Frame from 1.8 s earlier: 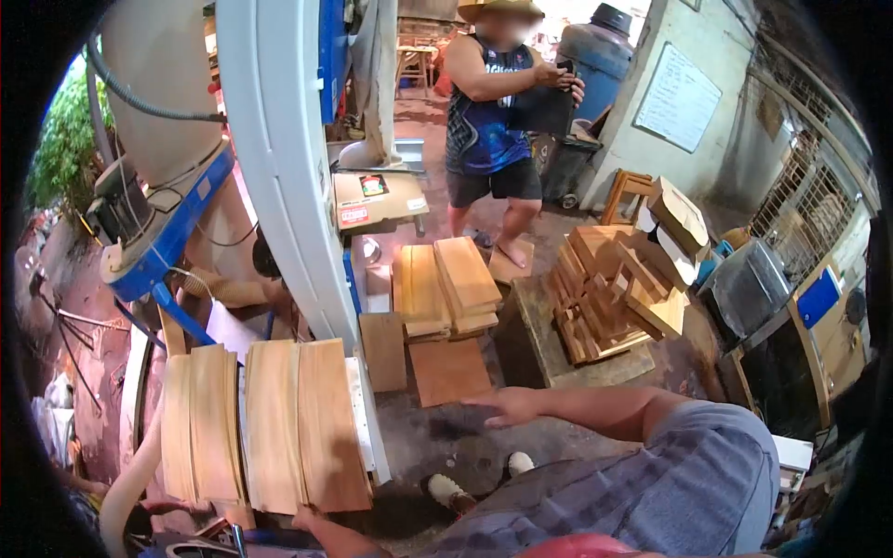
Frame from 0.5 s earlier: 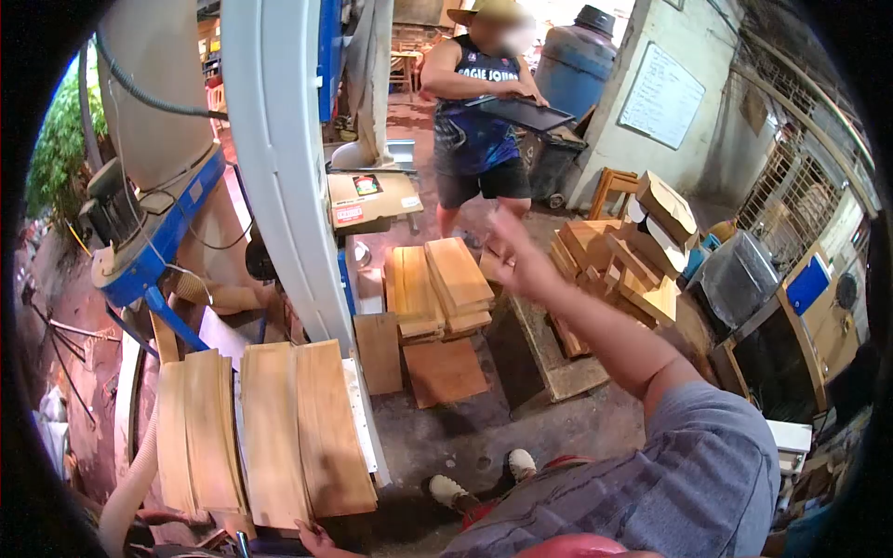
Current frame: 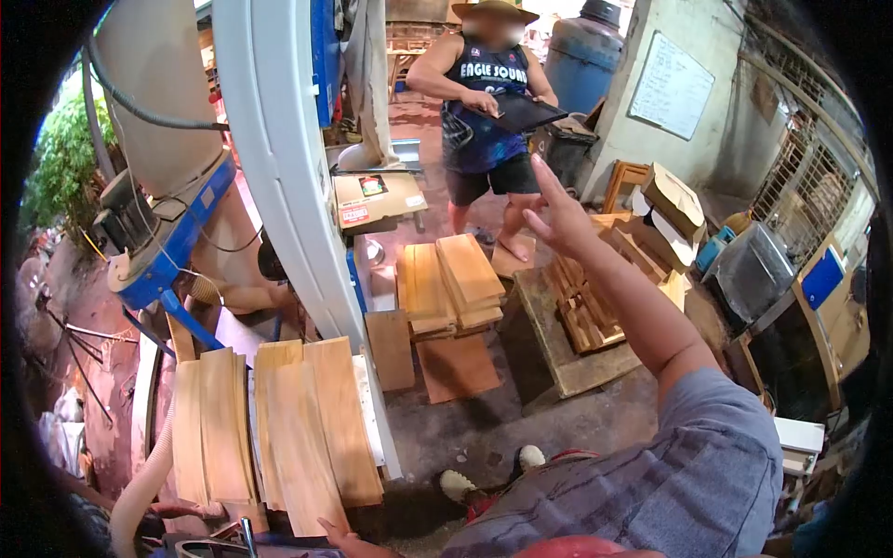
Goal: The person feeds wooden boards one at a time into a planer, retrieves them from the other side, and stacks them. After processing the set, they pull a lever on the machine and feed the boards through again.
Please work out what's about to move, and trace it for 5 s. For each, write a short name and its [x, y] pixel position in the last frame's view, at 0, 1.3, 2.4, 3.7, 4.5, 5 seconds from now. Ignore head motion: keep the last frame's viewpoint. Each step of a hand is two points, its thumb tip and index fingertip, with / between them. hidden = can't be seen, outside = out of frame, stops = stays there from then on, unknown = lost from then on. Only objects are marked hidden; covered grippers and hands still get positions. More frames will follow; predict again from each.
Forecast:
brown wooden board with pale edge: [303, 449] [515, 448] [558, 374] outside outside outside
left hand: [321, 517]/[335, 518] [551, 495]/[513, 491] [567, 365]/[547, 348] outside outside outside
right hand: [534, 214]/[538, 159] [690, 228]/[681, 175] [631, 385]/[608, 382] [645, 525]/[625, 529] outside outside

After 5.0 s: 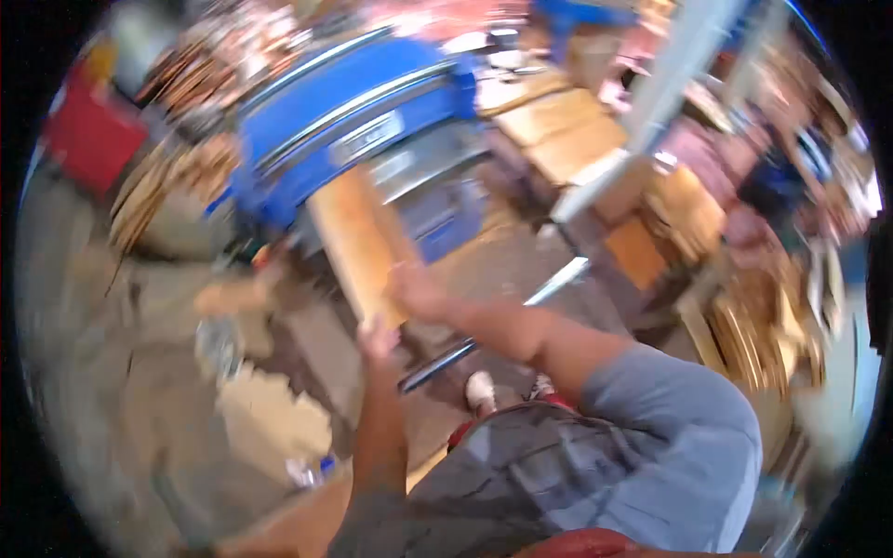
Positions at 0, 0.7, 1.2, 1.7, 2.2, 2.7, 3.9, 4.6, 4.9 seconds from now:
brown wooden board with pale edge: [363, 244] [368, 231] [361, 223] [347, 202] [347, 202] [347, 202] [347, 202] [347, 202] hidden
yellowish wooden board with dark streak: [550, 116] [550, 116] [550, 116] [550, 116] [552, 120] [564, 122] [531, 228] [434, 326] [403, 295]
left hand: [375, 313]/[382, 316] [383, 278]/[366, 261] [388, 250]/[371, 238] [493, 195]/[491, 186] [536, 168]/[531, 170] [536, 170]/[531, 170] [560, 212]/[581, 209] [395, 341]/[429, 325] [392, 342]/[412, 334]
right hand: [398, 298]/[394, 287] [466, 320]/[456, 290] [617, 331]/[634, 315] [599, 247]/[604, 246] [537, 134]/[541, 143] [564, 139]/[561, 142] [616, 348]/[604, 321] [508, 424]/[480, 406] [470, 418]/[440, 401]

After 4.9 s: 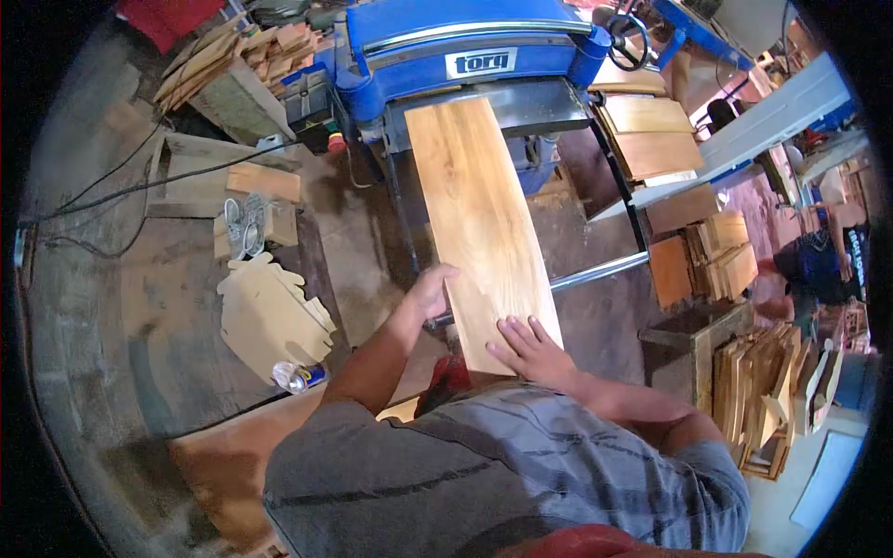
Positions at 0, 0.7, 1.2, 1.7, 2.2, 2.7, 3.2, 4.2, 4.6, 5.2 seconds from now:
yellowish wooden board with dark streak: [481, 223] [455, 170] [456, 154] [456, 150] [455, 148] [451, 121] stops
pale wooden board with pink corner: [646, 114] [646, 114] [646, 114] [646, 114] [646, 114] [646, 114] [646, 114] [665, 135] [669, 136] [666, 142]
left hand: [456, 267]/[475, 266] [452, 233]/[448, 233] [462, 232]/[458, 191] [462, 240]/[480, 184] [476, 214]/[493, 166] [564, 195]/[573, 168] [631, 151]/[626, 148] [622, 152]/[620, 151] stops
right hand: [515, 366]/[493, 341] [480, 257]/[463, 230] [481, 235]/[461, 208] [472, 210]/[468, 193] [589, 301]/[609, 272] [660, 273]/[680, 264] [632, 159]/[638, 147] [627, 168]/[630, 148] [628, 151]/[631, 139] [658, 184]/[658, 168]

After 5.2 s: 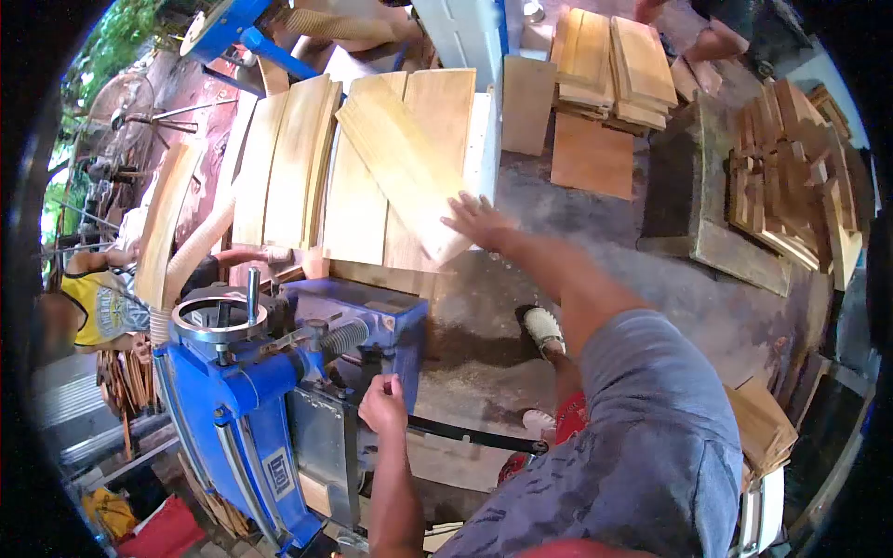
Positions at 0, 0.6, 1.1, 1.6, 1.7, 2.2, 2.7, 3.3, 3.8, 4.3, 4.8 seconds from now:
pale wooden board with pink corner: [407, 170] [536, 325] [575, 510] [537, 542] [523, 532] [429, 536] [387, 534] [372, 523] [359, 517] [334, 513] [334, 513]
reddish-tan wooden board: [442, 123] [442, 123] [442, 123] [442, 123] [442, 123] [442, 123] [442, 123] [442, 123] [442, 123] [442, 123] [436, 165]
left hand: [395, 379]/[392, 380] [400, 381]/[392, 380] [499, 556]/[530, 507] outside/[493, 537] outside/[481, 536] [402, 539]/[400, 529] [465, 555]/[436, 548] [431, 537]/[401, 534] [412, 535]/[382, 531] [428, 491]/[405, 478] [408, 381]/[405, 382]
right hand: [468, 234]/[444, 221] [583, 410]/[577, 367] outside/[622, 548] outside/[631, 543] [620, 546]/[614, 527] outside/[500, 551] [446, 532]/[449, 535] [451, 551]/[458, 554] [512, 546]/[509, 536] [537, 374]/[533, 371] [437, 250]/[447, 258]

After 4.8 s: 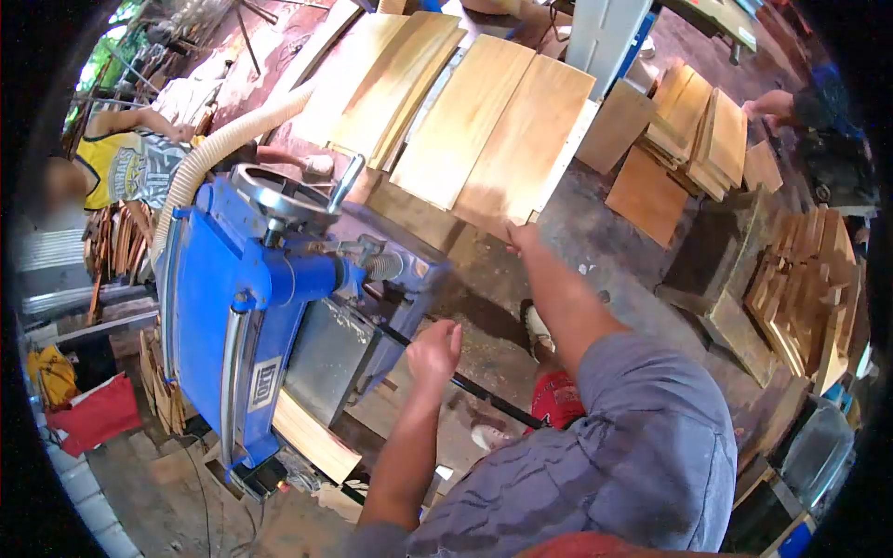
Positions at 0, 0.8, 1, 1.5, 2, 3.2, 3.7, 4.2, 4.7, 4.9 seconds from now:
reddish-tan wooden board: [525, 144] [592, 277] [580, 376] [460, 516] [438, 529] [352, 483] [346, 475] [341, 460] [325, 467] [320, 460]
left hand: [458, 327]/[451, 328] [468, 325]/[464, 310] [522, 402]/[525, 362] [452, 520]/[480, 503] [427, 523]/[426, 509] [380, 492]/[380, 481] [366, 484]/[367, 472] [356, 467]/[355, 452] [372, 491]/[354, 482] [364, 486]/[348, 479]
right hand: [506, 219]/[511, 230] [620, 386]/[610, 356] [604, 502]/[600, 472] [546, 550]/[516, 555] [513, 549]/[488, 556] [420, 521]/[392, 513] [412, 514]/[378, 504] [405, 504]/[367, 493] [394, 496]/[353, 483] [383, 485]/[350, 475]

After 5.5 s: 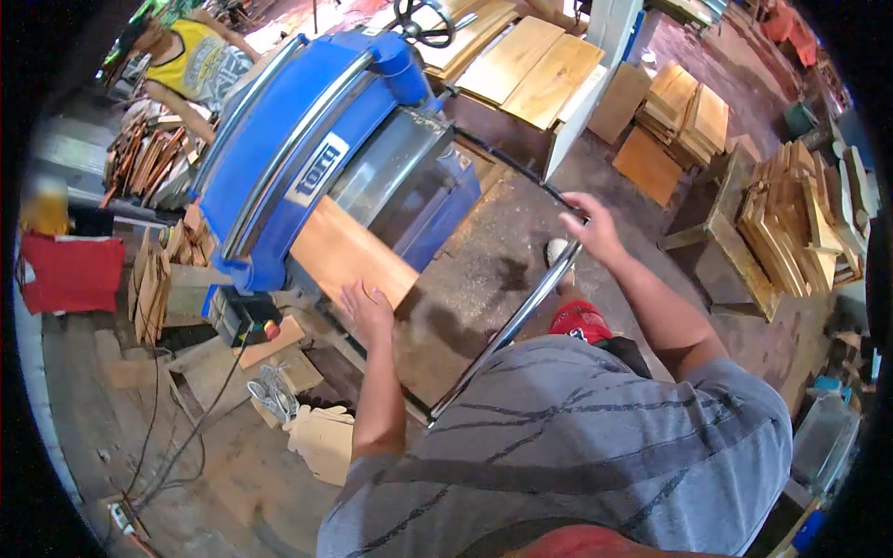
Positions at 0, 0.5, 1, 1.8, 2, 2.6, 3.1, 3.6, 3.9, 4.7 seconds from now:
reddish-tan wooden board: [352, 258] [328, 243] [328, 243] [328, 243] [328, 243] [328, 243] [328, 243] hidden hidden hidden
yellow wooden board with central knot: [553, 81] [553, 81] [562, 76] [574, 113] [538, 116] [458, 282] [418, 307] [394, 296] [391, 287] [376, 272]
left hand: [378, 288]/[364, 276] [521, 129]/[515, 122] [516, 133]/[513, 131] [555, 135]/[558, 139] [522, 166]/[515, 166] [458, 319]/[457, 318] [453, 354]/[426, 351] [496, 376]/[453, 348] [486, 370]/[446, 337] [436, 340]/[423, 305]
right hand: [561, 219]/[561, 197] [545, 133]/[545, 139] [559, 124]/[555, 128] [647, 240]/[639, 237] [619, 247]/[615, 246] [552, 318]/[541, 316] [490, 319]/[495, 328] [459, 309]/[467, 320] [453, 298]/[459, 305] [430, 274]/[444, 282]

